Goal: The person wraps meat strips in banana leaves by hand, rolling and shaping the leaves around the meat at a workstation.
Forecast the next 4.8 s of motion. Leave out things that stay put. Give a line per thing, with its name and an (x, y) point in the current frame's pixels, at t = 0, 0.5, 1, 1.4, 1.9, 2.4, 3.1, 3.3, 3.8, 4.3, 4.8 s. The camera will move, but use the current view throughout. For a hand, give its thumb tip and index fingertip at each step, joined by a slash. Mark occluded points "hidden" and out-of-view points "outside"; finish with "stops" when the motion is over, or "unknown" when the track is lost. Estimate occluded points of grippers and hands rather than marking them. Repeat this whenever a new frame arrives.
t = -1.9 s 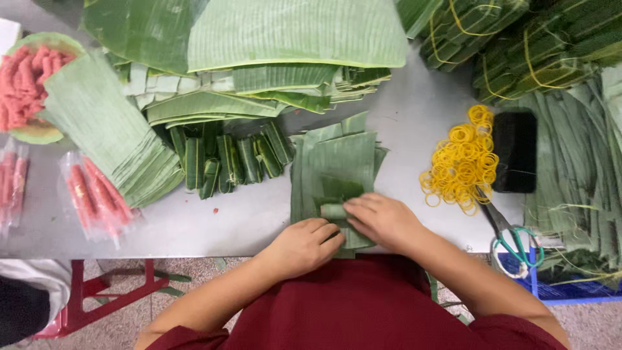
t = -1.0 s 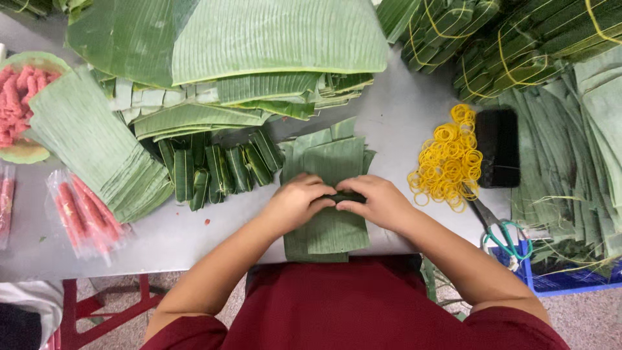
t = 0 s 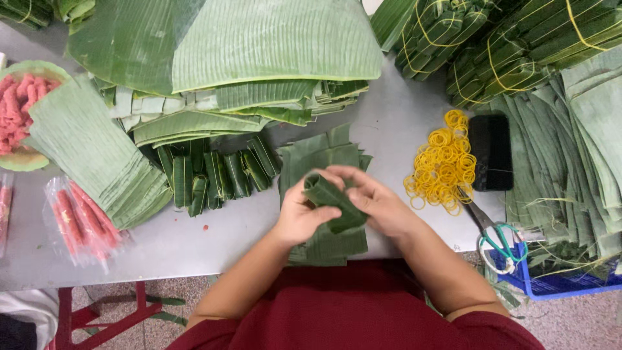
banana leaf roll: (332, 201) (333, 208) (331, 222) (344, 239) (351, 230) (344, 231) (344, 227) (322, 203) (318, 206) (318, 219) (340, 226)
yellow rubber band: hidden hidden hidden hidden hidden hidden (409, 189) (335, 197) (317, 211) (318, 221) (337, 225)
left hand: (341, 213)/(335, 185) (341, 218)/(341, 179) (334, 230)/(337, 193) (328, 226)/(360, 240) (339, 249)/(350, 206) (350, 256)/(335, 201) (347, 263)/(337, 195) (317, 235)/(328, 179) (317, 237)/(312, 179) (337, 238)/(303, 197) (346, 260)/(339, 192)
right hand: (355, 196)/(335, 175) (339, 248)/(330, 211) (333, 248)/(326, 203) (332, 237)/(332, 224) (365, 210)/(356, 207) (438, 166)/(452, 157) (413, 184)/(412, 176) (338, 215)/(337, 208) (327, 243)/(335, 243) (359, 211)/(344, 186) (348, 237)/(336, 203)

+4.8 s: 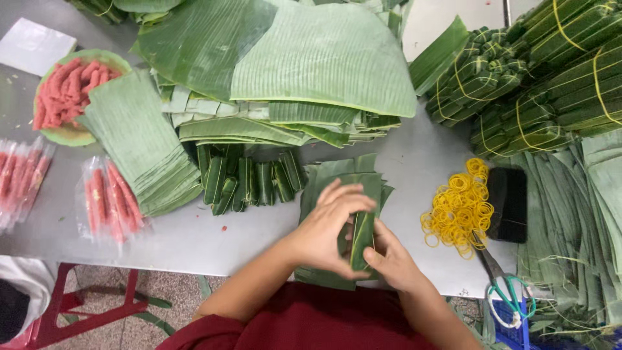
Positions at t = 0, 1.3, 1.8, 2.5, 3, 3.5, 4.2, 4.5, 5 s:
large pale banana leaf: (323, 63) (323, 63) (323, 63) (340, 145) (365, 163) (410, 55) (330, 86) stops
narrow dark banana leaf piece: (437, 56) (436, 115) (302, 155) (244, 189) (232, 161) (87, 240) (340, 235) (352, 255) (346, 201)
left hand: (364, 274)/(370, 206) (303, 189)/(307, 174) (290, 182)/(305, 155) (255, 190)/(252, 174) (265, 180)/(269, 166) (34, 238)/(22, 221) (334, 204)/(352, 210) (361, 245)/(369, 244) (117, 187)/(116, 184)
right hand: (367, 252)/(358, 218) (452, 146)/(460, 139) (339, 235)/(339, 232) (431, 214)/(425, 216) (485, 179)/(473, 150) (438, 102)/(428, 114) (347, 262)/(338, 233) (356, 236)/(370, 228) (351, 235)/(342, 225)

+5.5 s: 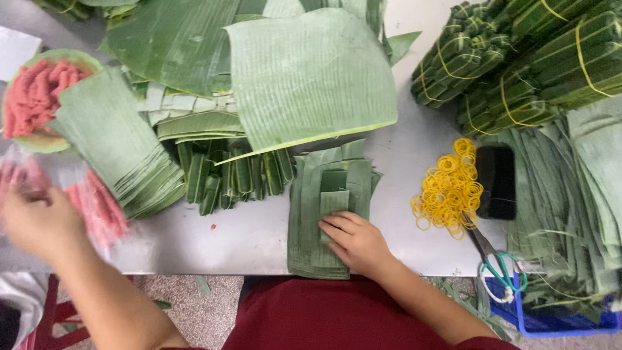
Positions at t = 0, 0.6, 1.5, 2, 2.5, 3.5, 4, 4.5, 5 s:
narrow dark banana leaf piece: (334, 199) (335, 205) (335, 197) (332, 192) (335, 215) hidden hidden hidden hidden
plastic-wrapped pink meat strip: (29, 185) (332, 227) hidden hidden hidden hidden hidden hidden hidden
banana leaf wrapper: (335, 219) (335, 219) (335, 219) (335, 219) (342, 221) (341, 196) (333, 180) (335, 208) (342, 209)
left hand: (62, 190)/(46, 186) (306, 217)/(316, 225) (335, 220)/(333, 212) (333, 247)/(334, 237) (336, 245)/(337, 235) (339, 209)/(339, 194) (341, 190)/(336, 170) (344, 213)/(343, 192) (346, 241)/(344, 183)
right hand: (331, 242)/(321, 222) (359, 228)/(361, 239) (344, 228)/(347, 217) (348, 214)/(343, 199) (357, 252)/(350, 227) (348, 207)/(349, 192) (351, 191)/(350, 171) (344, 242)/(342, 211) (347, 239)/(346, 199)

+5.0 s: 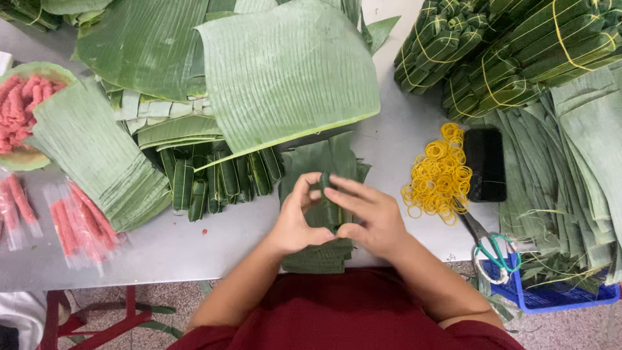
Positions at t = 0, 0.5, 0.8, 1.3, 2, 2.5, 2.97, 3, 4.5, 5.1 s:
banana leaf wrapper: (329, 204) (331, 234) (337, 221) (362, 228) (347, 233) (336, 228) (318, 196) (319, 197) (192, 196) hidden
yellow rubber band: hidden hidden hidden hidden (458, 174) (353, 203) (322, 193) (322, 195) hidden hidden
left hand: (335, 237)/(329, 178) (322, 230)/(356, 214) (335, 252)/(335, 194) (361, 250)/(356, 200) (351, 266)/(342, 201) (333, 261)/(341, 196) (324, 222)/(318, 174) (319, 215)/(318, 174) (211, 195)/(193, 188) (238, 186)/(223, 166)
right hand: (335, 234)/(331, 194) (330, 233)/(329, 224) (350, 217)/(344, 199) (369, 205)/(354, 199) (458, 172)/(461, 170) (363, 206)/(362, 209) (322, 227)/(328, 222) (321, 230)/(327, 223) (258, 163)/(273, 137) (250, 201)/(265, 140)

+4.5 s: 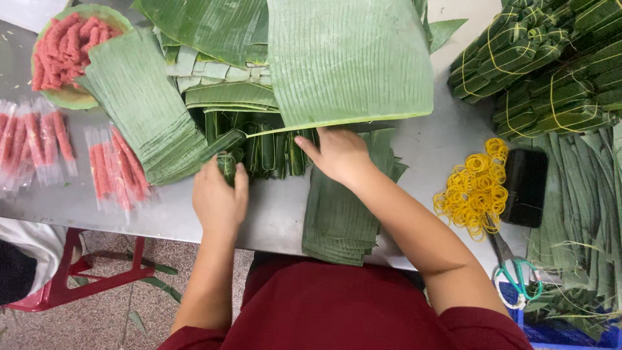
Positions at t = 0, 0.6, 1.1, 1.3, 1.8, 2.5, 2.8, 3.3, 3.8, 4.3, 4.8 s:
large pale banana leaf: (350, 60) (350, 60) (350, 60) (350, 60) (350, 60) (350, 60) (350, 60) (351, 137) (360, 155) stops
bunch of wrapped leaf rolls: (272, 153) (281, 159) (336, 187) (302, 176) (265, 159) (345, 202) (340, 204) (238, 277) (214, 269) (215, 271) (219, 263)
left hand: (245, 168)/(228, 158) (274, 163)/(259, 141) (348, 228)/(296, 152) (321, 208)/(258, 140) (277, 160)/(231, 117) (354, 247)/(313, 168) (343, 250)/(320, 167) (270, 251)/(262, 222) (256, 268)/(188, 273) (253, 269)/(185, 271) (252, 267)/(184, 266)
right hand: (297, 144)/(314, 121) (282, 180)/(305, 122) (341, 221)/(355, 148) (309, 209)/(314, 137) (275, 181)/(281, 114) (349, 245)/(380, 171) (344, 239)/(356, 170) (288, 279)/(222, 229) (258, 263)/(224, 236) (496, 188)/(502, 189) (502, 182)/(506, 182)

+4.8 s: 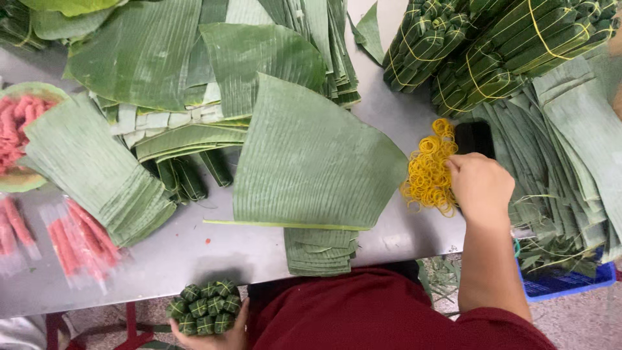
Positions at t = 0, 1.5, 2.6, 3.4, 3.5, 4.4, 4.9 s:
large pale banana leaf: (309, 160) (309, 160) (309, 160) (309, 160) (309, 160) (315, 185) (320, 191)
bunch of wrapped leaf rolls: (205, 307) (207, 317) (210, 310) (206, 318) (220, 308) (369, 181) outside
yellow rubber band: (448, 163) hidden (206, 320) (228, 303) (244, 297) hidden hidden
left hand: (243, 302)/(171, 320) (70, 319)/(31, 300) (248, 302)/(185, 313) (249, 305)/(178, 324) (266, 300)/(192, 311) (304, 245)/(279, 207) (273, 231)/(238, 207)
right hand: (447, 159)/(452, 158) (160, 324)/(155, 316) (205, 308)/(205, 306) (249, 291)/(224, 286) (268, 283)/(236, 275) (364, 191)/(378, 158) outside

